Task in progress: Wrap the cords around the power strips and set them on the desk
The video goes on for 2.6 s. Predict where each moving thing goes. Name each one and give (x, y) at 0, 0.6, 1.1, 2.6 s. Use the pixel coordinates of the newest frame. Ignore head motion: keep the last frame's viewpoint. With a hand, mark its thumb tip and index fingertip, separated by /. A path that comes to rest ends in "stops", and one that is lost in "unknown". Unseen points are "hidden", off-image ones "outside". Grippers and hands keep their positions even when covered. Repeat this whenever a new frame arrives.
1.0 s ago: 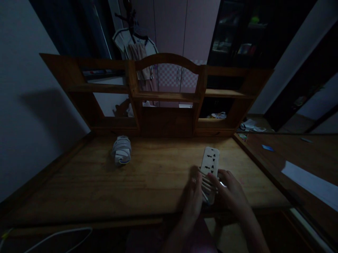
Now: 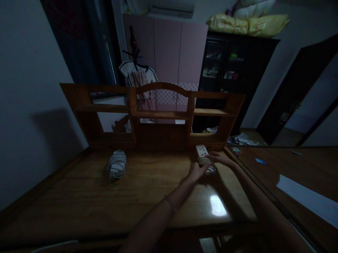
left hand: (209, 164)/(207, 170) (208, 161)/(196, 159) (206, 161)/(201, 151) (205, 161)/(197, 150)
right hand: (206, 156)/(208, 158) (202, 154)/(203, 156) (208, 152)/(207, 152) (205, 170)/(209, 156)

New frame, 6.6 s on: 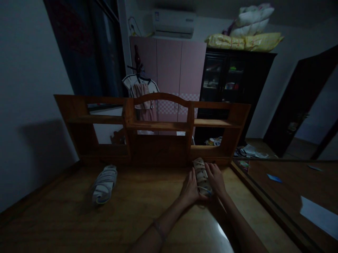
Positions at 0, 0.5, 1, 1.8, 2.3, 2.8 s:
left hand: (209, 202)/(193, 168) (213, 207)/(202, 174) (203, 199)/(209, 167) (207, 197)/(202, 163) (209, 193)/(206, 166) (202, 198)/(202, 165)

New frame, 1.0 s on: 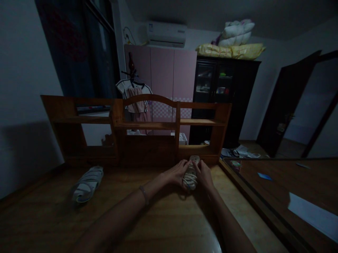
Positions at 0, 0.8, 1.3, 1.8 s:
left hand: (187, 194)/(194, 162) (191, 192)/(188, 160) (193, 188)/(192, 162) (186, 193)/(188, 162)

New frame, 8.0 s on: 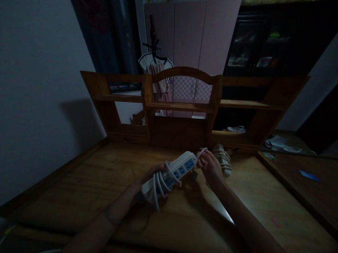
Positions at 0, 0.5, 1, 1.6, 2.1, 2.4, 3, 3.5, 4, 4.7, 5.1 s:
white power strip with blue sockets: (169, 177) (169, 176) (169, 169) (169, 169) (168, 186) (163, 162) (164, 162) (171, 175) (171, 182) (171, 190) (169, 193)
right hand: (203, 153)/(201, 151) (197, 155)/(198, 147) (182, 170)/(181, 158) (199, 156)/(199, 159) (211, 151)/(211, 155) (219, 148)/(218, 149) (187, 160)/(181, 161) (192, 157)/(178, 161) (193, 156)/(186, 152) (184, 163)/(183, 157) (178, 171)/(175, 171)

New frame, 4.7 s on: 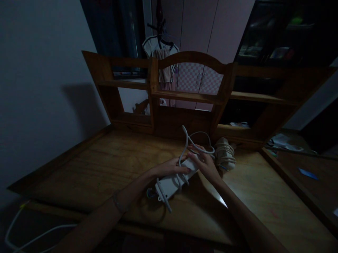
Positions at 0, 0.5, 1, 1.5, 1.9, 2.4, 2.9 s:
white power strip with blue sockets: (176, 179) (174, 181) (172, 168) (173, 164) (169, 152) (178, 152) (185, 157)
left hand: (191, 171)/(196, 160) (187, 172)/(192, 166) (179, 150)/(183, 155) (177, 147)/(183, 153) (165, 138)/(173, 142) (177, 145)/(175, 137) (181, 151)/(172, 131)
right hand: (191, 154)/(189, 148) (184, 161)/(180, 160) (182, 165)/(181, 152) (195, 153)/(196, 154) (190, 154)/(189, 147) (181, 164)/(179, 163) (188, 166)/(192, 166)

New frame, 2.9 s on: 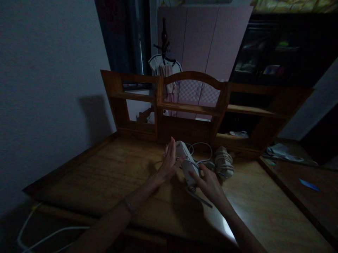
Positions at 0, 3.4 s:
white power strip with blue sockets: (187, 164) (195, 214)
right hand: (190, 172)/(194, 172) (214, 246)/(207, 218)

